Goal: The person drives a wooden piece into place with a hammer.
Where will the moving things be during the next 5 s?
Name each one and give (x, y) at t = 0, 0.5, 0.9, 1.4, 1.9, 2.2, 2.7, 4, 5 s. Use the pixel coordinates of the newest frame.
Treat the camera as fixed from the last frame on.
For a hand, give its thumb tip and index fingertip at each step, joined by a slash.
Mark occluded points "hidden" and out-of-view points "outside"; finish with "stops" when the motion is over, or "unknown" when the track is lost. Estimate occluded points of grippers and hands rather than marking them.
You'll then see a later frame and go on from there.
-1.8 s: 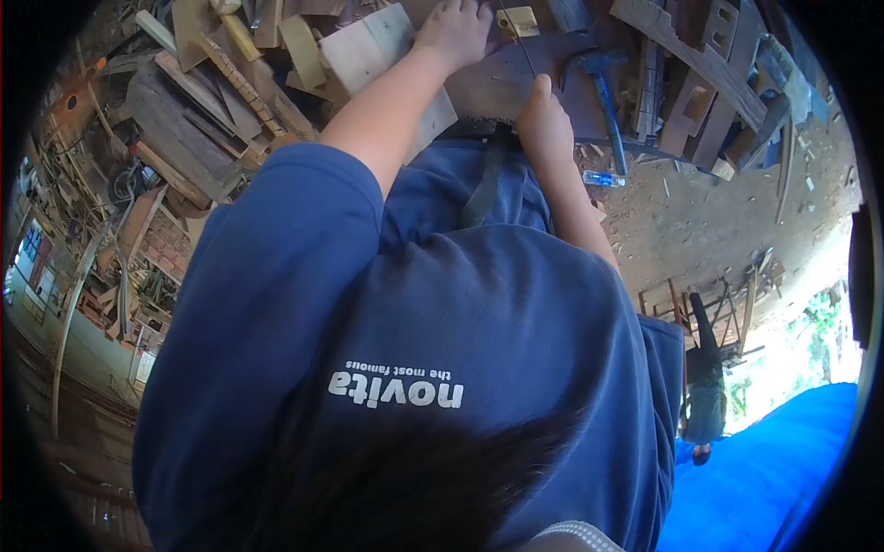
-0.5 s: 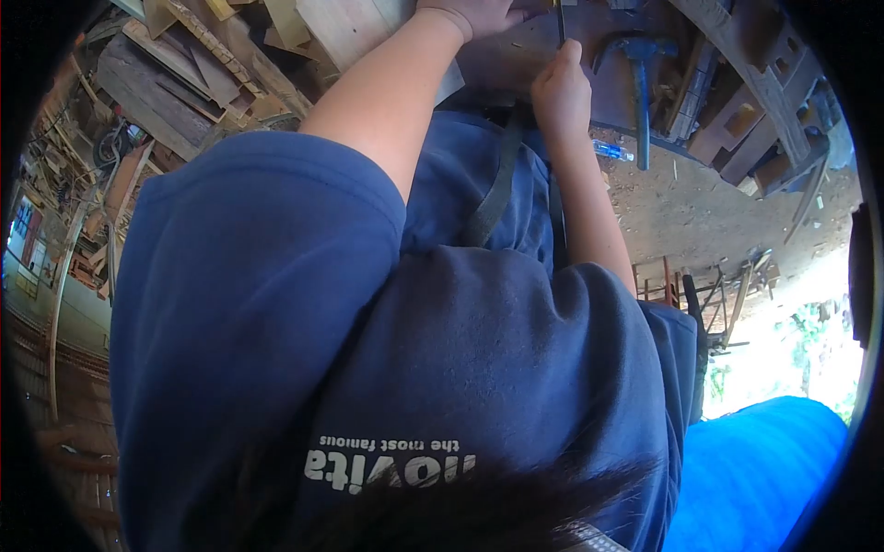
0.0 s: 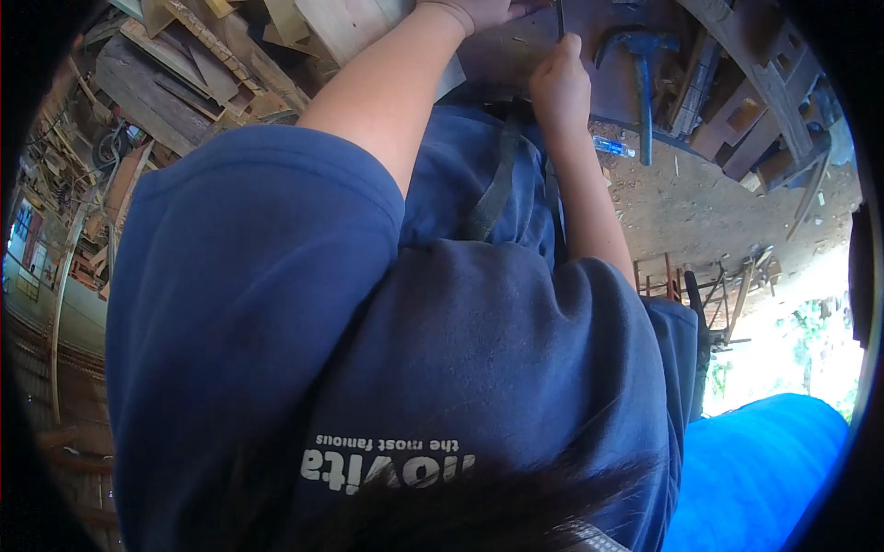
long flat metal file: (561, 18) (554, 25) (562, 25) (564, 22) (562, 15) (559, 14) outside (559, 4) (561, 12)
left hand: (517, 5)/outside outside (537, 6)/outside outside outside stops

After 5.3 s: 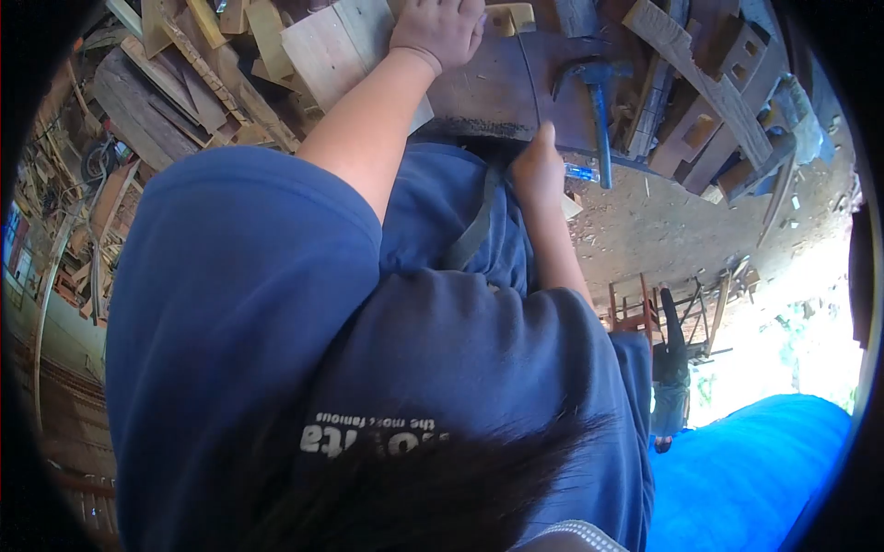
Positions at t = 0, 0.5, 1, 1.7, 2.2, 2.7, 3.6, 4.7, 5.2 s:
blue-handled claw hammer: (599, 108) (599, 108) (599, 108) (599, 108) (596, 102) (602, 108) (597, 145) (560, 107) (579, 127)
long flat metal file: (529, 76) (634, 76) (601, 49) stops
wooden-handled chisel: hidden hidden hidden hidden outside (428, 62) (472, 74) hidden hidden
long wooden strip with a row of holes: (503, 19) (481, 18) (458, 29) (458, 29) (458, 29) (449, 16) (517, 63) (436, 108) (436, 108)
wide pale wooden board: (348, 58) (348, 58) (320, 121) (293, 142) stops
left hand: (479, 17)/(471, 1) outside (266, 71)/(249, 74) unknown
right hand: (531, 146)/(538, 130) (615, 158)/(631, 149) (490, 49)/(485, 3) (579, 157)/(608, 144) (588, 147)/(611, 141) (594, 152)/(605, 148) (604, 199)/(612, 189) (574, 157)/(591, 145) unknown

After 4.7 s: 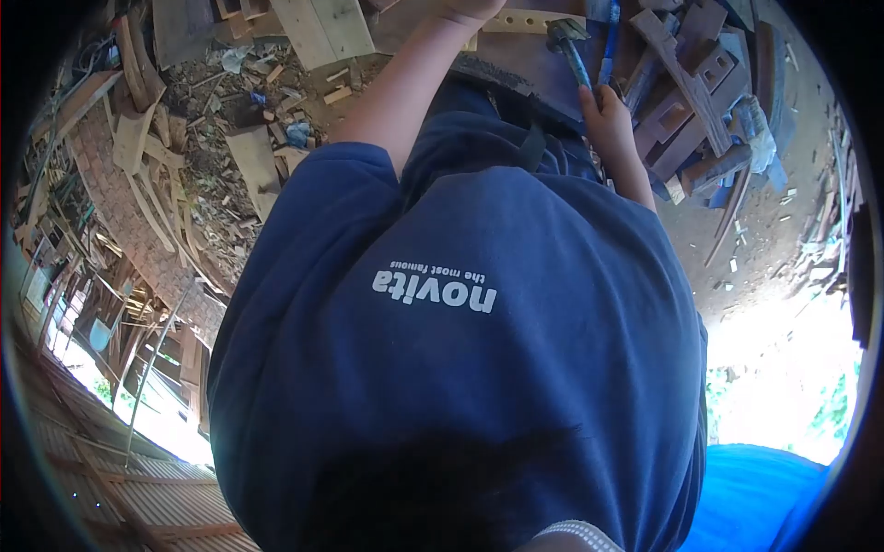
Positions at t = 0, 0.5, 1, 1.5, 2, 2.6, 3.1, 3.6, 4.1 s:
blue-handled claw hammer: (573, 55) (593, 58) (618, 64) (652, 73) (747, 120) (752, 246) (627, 93) (663, 143) (668, 221)
wooden-handled chisel: hidden hidden hidden (530, 8) (511, 4) (510, 13) (517, 25) (521, 26) (532, 37)

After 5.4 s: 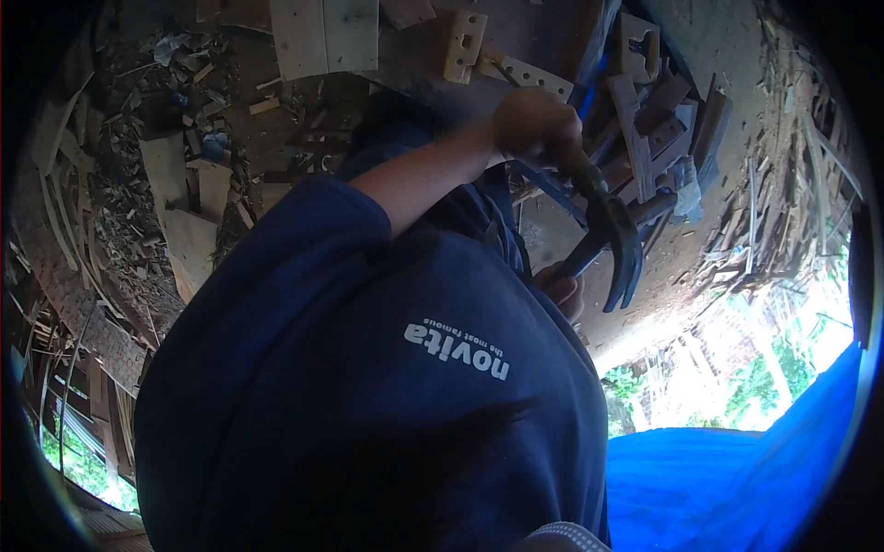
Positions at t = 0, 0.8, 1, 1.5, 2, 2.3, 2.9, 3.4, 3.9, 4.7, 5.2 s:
blue-handled claw hammer: (599, 237) (575, 108) (569, 105) (573, 99) (577, 98) (575, 98) (573, 101) (697, 165) (682, 255) (688, 239) (683, 228)
wooden-handled chisel: (559, 145) (540, 147) (537, 146) (496, 104) (509, 33) (534, 21) (539, 29) (591, 92) (580, 142) (579, 118) (597, 110)
left hand: (571, 149)/(567, 138) (561, 166)/(560, 164) (566, 154)/(565, 148) (502, 140)/(509, 136) (550, 27)/(536, 23) (567, 20)/(560, 14) (570, 36)/(566, 31) (597, 103)/(604, 93) (581, 150)/(590, 133) (593, 127)/(589, 106) (612, 119)/(602, 96)
right hand: (578, 275)/(549, 272) (576, 128)/(567, 144) (569, 128)/(567, 146) (579, 120)/(573, 140) (582, 122)/(572, 140) (579, 122)/(569, 139) (577, 123)/(567, 140) (683, 210)/(640, 201) (652, 291)/(614, 260) (662, 276)/(615, 252) (659, 264)/(612, 242)

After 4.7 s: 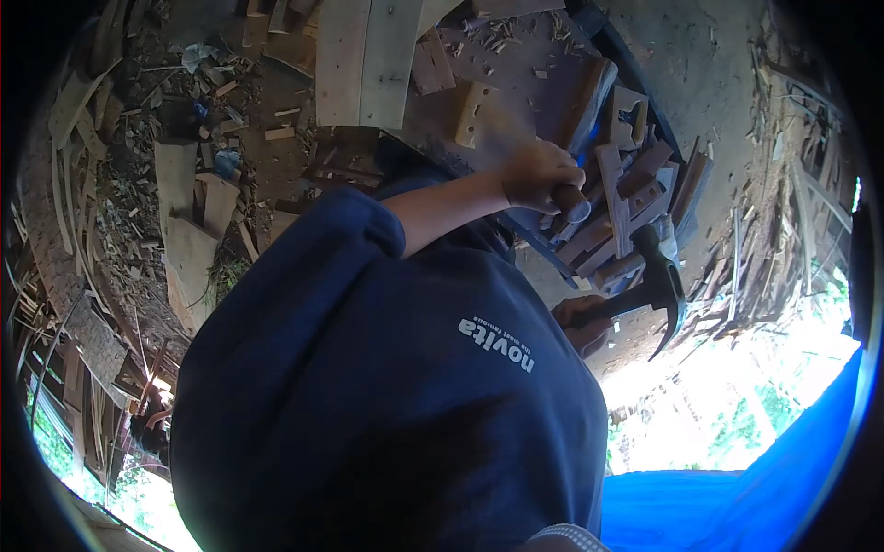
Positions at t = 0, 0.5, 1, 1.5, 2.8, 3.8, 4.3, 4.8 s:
blue-handled claw hammer: (644, 293) (639, 284) (649, 289) (630, 284) (616, 285) (643, 281) (615, 266) (597, 259)
wooden-handled chisel: (564, 195) (579, 189) (581, 190) (586, 195) (578, 201) (542, 237) (535, 212) (523, 200)
left hand: (575, 202)/(572, 186) (591, 195)/(584, 178) (586, 198)/(587, 179) (589, 196)/(588, 184) (580, 196)/(583, 190) (550, 238)/(550, 227) (535, 223)/(545, 206) (516, 215)/(534, 198)
right hand: (620, 321)/(585, 302) (617, 312)/(582, 295) (607, 304)/(590, 300) (601, 310)/(567, 308) (573, 290)/(568, 302) (628, 308)/(595, 302) (601, 296)/(569, 294) (585, 291)/(548, 290)

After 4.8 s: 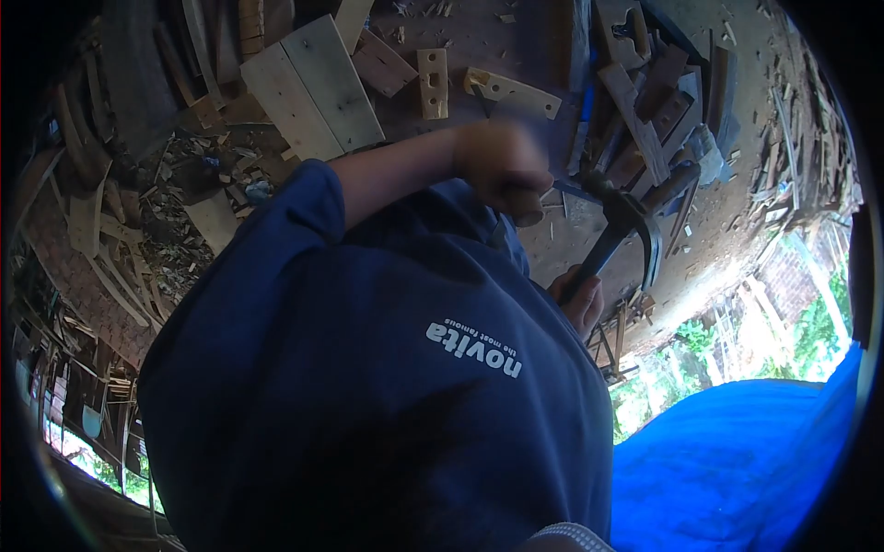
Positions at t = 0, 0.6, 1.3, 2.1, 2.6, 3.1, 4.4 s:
blue-handled claw hammer: (613, 235) (587, 235) (599, 295) (645, 353) (636, 334) (575, 252) (576, 254)
wooden-handled chisel: (517, 190) (502, 190) (518, 184) (529, 173) (537, 168) (530, 171) (529, 170)
left hand: (515, 207)/(527, 186) (498, 208)/(517, 187) (507, 206)/(524, 184) (542, 190)/(531, 169) (547, 182)/(538, 164) (548, 187)/(535, 166) (541, 182)/(528, 166)
right hand: (602, 276)/(566, 277) (580, 278)/(543, 281) (573, 314)/(538, 301) (590, 346)/(558, 321) (570, 352)/(566, 333) (550, 294)/(535, 293) (555, 297)/(540, 292)

